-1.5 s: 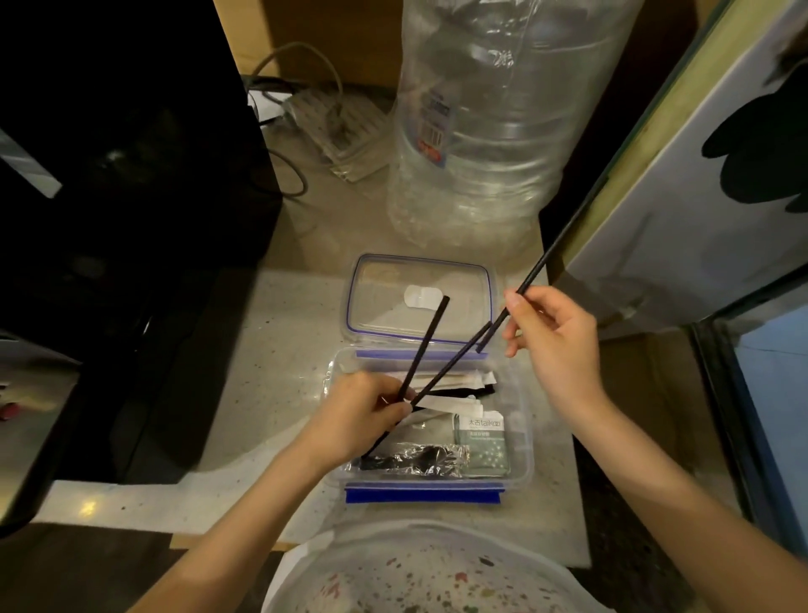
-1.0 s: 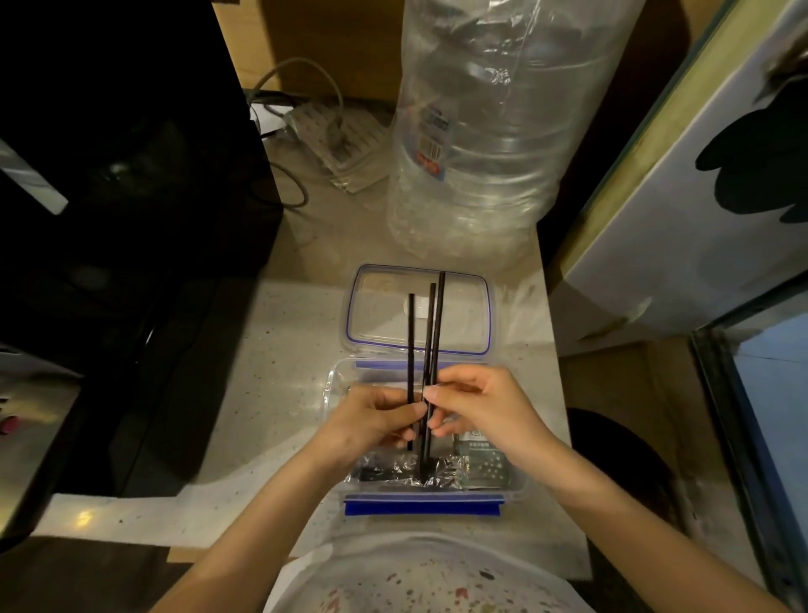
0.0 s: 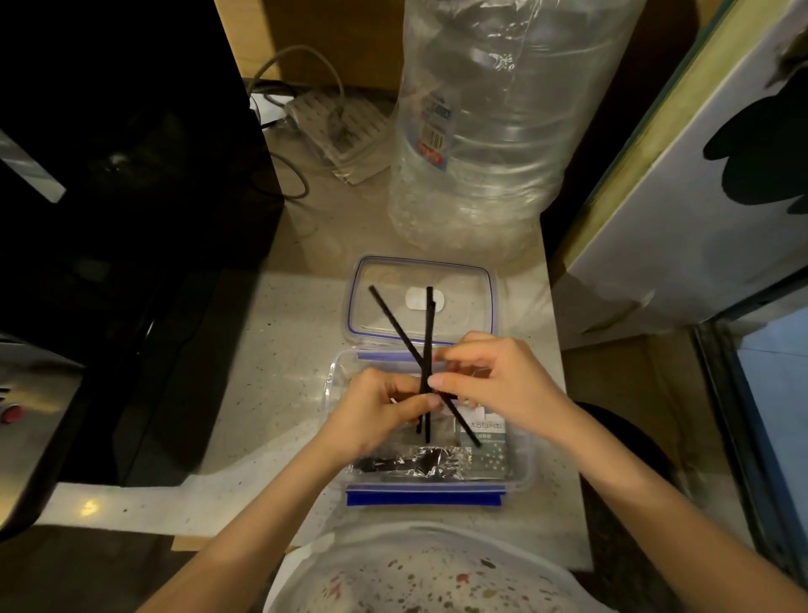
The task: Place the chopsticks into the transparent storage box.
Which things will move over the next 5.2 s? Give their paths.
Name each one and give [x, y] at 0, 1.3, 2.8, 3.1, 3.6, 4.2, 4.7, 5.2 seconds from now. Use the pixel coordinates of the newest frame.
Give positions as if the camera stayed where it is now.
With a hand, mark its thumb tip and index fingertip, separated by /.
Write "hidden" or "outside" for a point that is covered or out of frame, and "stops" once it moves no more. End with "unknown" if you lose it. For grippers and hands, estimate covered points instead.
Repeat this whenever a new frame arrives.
bunch of black chopsticks: [427, 370] [430, 365] [401, 400] [361, 414] [356, 413] [360, 420] [360, 420] [371, 406]
left hand: [436, 394]/[445, 392] [442, 396]/[458, 402] [418, 395]/[426, 377] [368, 414]/[379, 401] [363, 413]/[375, 401] [368, 423]/[377, 405] [372, 422]/[382, 405] [381, 404]/[391, 390]
right hand: [432, 378]/[422, 362] [425, 378]/[425, 365] [434, 402]/[420, 387] [419, 403]/[418, 397] [444, 410]/[435, 400] [408, 409]/[401, 397] [412, 413]/[411, 411] [416, 371]/[408, 363]

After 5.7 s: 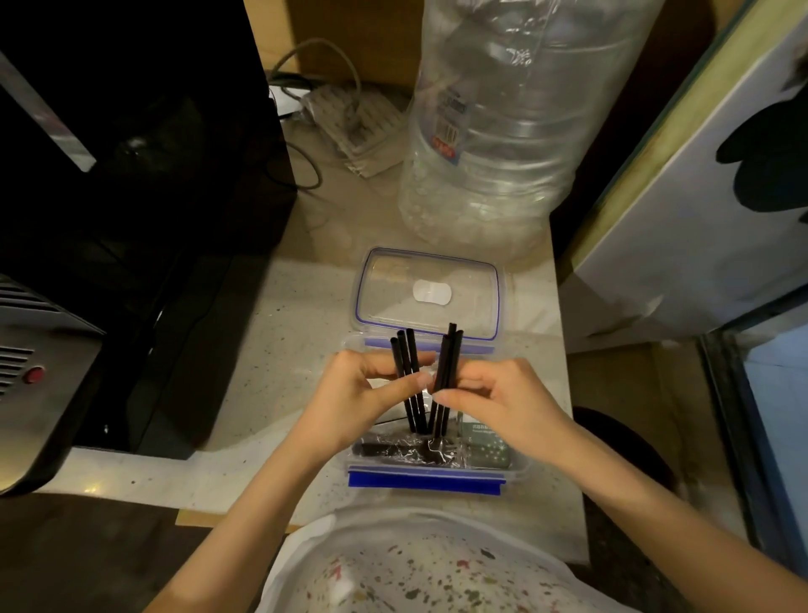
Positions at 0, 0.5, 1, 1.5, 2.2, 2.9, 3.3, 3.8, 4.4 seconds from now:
bunch of black chopsticks: [423, 382] [423, 386] [398, 385] [396, 385] [396, 388] [417, 382] [435, 383] [467, 371] [465, 382]
left hand: [431, 379]/[444, 355] [436, 384]/[458, 359] [414, 379]/[436, 373] [412, 378]/[433, 369] [412, 383]/[433, 371] [433, 374]/[452, 358] [456, 379]/[481, 372] [475, 393]/[493, 388] [454, 395]/[439, 390]
right hand: [436, 397]/[423, 374] [425, 398]/[416, 395] [447, 390]/[433, 386] [448, 402]/[452, 412] [437, 397]/[421, 387] [436, 409]/[429, 412] [443, 425]/[442, 411] [432, 373]/[434, 360] [493, 350]/[490, 358]

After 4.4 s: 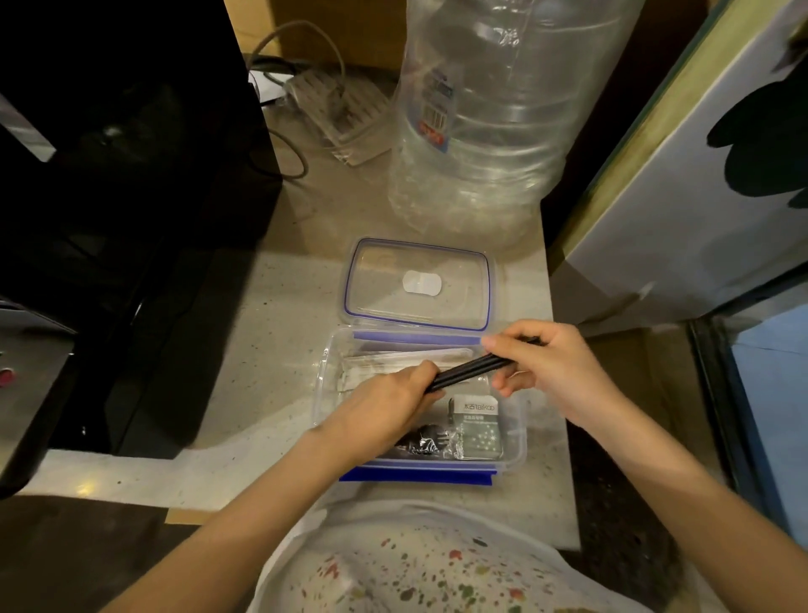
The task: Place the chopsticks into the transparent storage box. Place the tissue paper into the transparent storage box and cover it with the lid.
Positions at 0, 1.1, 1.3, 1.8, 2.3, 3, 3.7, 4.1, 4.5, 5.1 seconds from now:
bunch of black chopsticks: [454, 374] [419, 401] [415, 401] [414, 398] [415, 400] [405, 404] stops
bundle of white tissue paper sticks: [404, 365] [404, 365] [404, 365] [404, 365] [407, 357] [394, 364] [399, 323] [389, 330] [384, 313] [398, 363]
left hand: [444, 387]/[430, 383] [404, 398]/[393, 397] [403, 398]/[395, 394] [400, 390]/[397, 390] [398, 404]/[396, 399] [395, 397]/[390, 398] [415, 356]/[402, 308] [414, 342]/[383, 356] [406, 322]/[400, 332] [386, 359]/[391, 353]
right hand: [483, 341]/[480, 349] [428, 402]/[421, 387] [438, 397]/[425, 395] [457, 392]/[439, 385] [439, 372]/[420, 356] [415, 364]/[407, 370] [394, 355]/[393, 335] [389, 363]/[385, 356] [385, 351]/[381, 341] [452, 378]/[440, 376]

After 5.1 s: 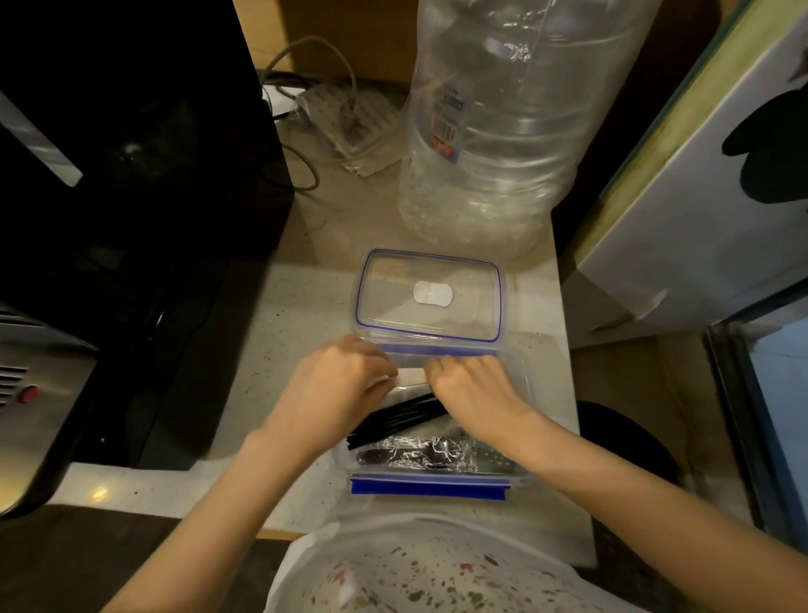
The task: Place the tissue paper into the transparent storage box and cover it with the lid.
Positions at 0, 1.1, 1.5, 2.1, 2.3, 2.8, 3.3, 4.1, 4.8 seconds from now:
bundle of white tissue paper sticks: [410, 377] [420, 376] [430, 379] [421, 374] stops
clear lid with blue rim: [431, 294] [431, 294] [431, 294] [431, 294] [431, 294] [431, 294] [432, 295] [443, 295] [434, 397]
left hand: [398, 372]/[402, 366] [397, 373]/[398, 380] [409, 379]/[414, 379] [400, 419]/[403, 396] [392, 407]/[401, 396] [398, 405]/[402, 391] [368, 288]/[350, 278] [343, 299]/[344, 274] [324, 403]/[337, 363]
right hand: [463, 390]/[451, 388] [455, 400]/[439, 380] [475, 394]/[459, 394] [446, 407]/[438, 401] [454, 398]/[443, 393] [449, 396]/[448, 393] [518, 297]/[526, 304] [559, 277]/[530, 279] [517, 424]/[530, 368]

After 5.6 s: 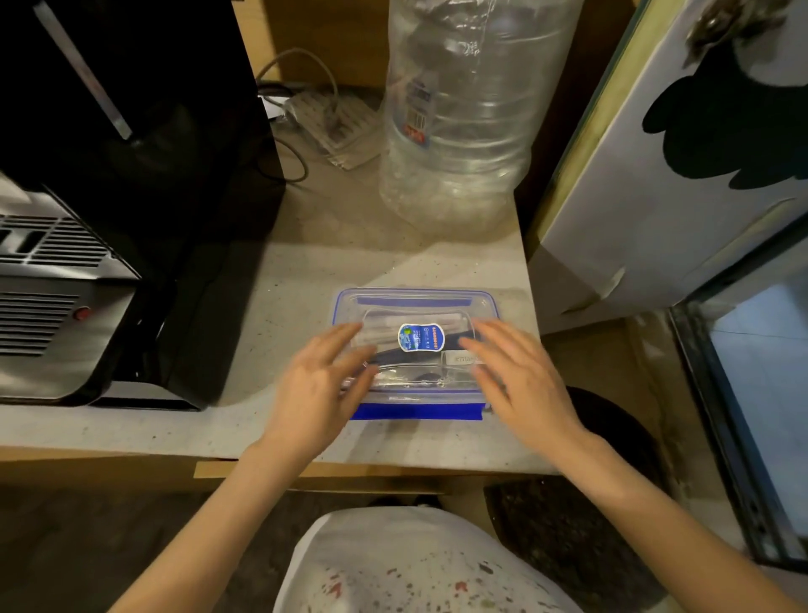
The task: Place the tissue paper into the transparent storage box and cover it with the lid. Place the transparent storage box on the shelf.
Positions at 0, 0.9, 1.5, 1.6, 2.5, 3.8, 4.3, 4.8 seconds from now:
bunch of black chopsticks: [412, 353] [412, 353] [412, 353] [412, 353] [412, 353] [469, 228] hidden hidden
bundle of white tissue paper sticks: [408, 324] [408, 324] hidden hidden hidden [442, 223] outside hidden
clear lid with blue rim: [418, 339] [419, 344] [420, 340] [418, 342] [418, 342] [445, 142] hidden hidden
transparent storage box with blue latches: [417, 358] [417, 358] [417, 358] [417, 358] [417, 355] [442, 192] hidden hidden
left hand: [376, 369]/[373, 345] [390, 425]/[403, 382] [410, 332]/[406, 312] [405, 302]/[402, 284] [408, 291]/[403, 291] [419, 239]/[398, 136] outside unknown
right hand: [471, 365]/[462, 333] [443, 417]/[433, 380] [450, 344]/[440, 328] [447, 316]/[439, 302] [425, 302]/[419, 286] [525, 162]/[513, 154] unknown

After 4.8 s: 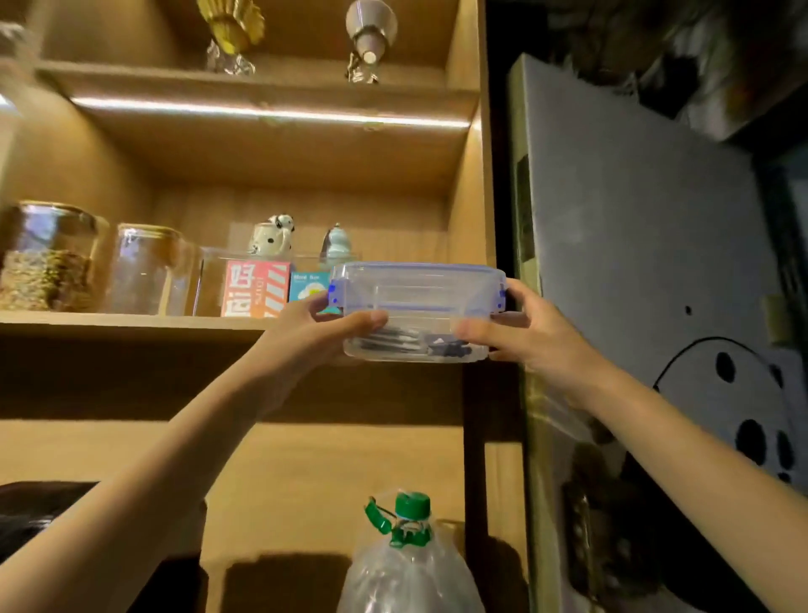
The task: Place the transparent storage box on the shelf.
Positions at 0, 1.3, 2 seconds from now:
bunch of black chopsticks: [442, 345] [432, 311] [428, 318]
bundle of white tissue paper sticks: [396, 340] [406, 301] [405, 309]
transparent storage box with blue latches: [417, 313] [416, 295] [413, 302]
left hand: [383, 324]/[381, 298] [397, 290]/[383, 281] [399, 298]/[383, 307]
right hand: [449, 327]/[468, 273] [440, 291]/[463, 261] [438, 304]/[456, 286]

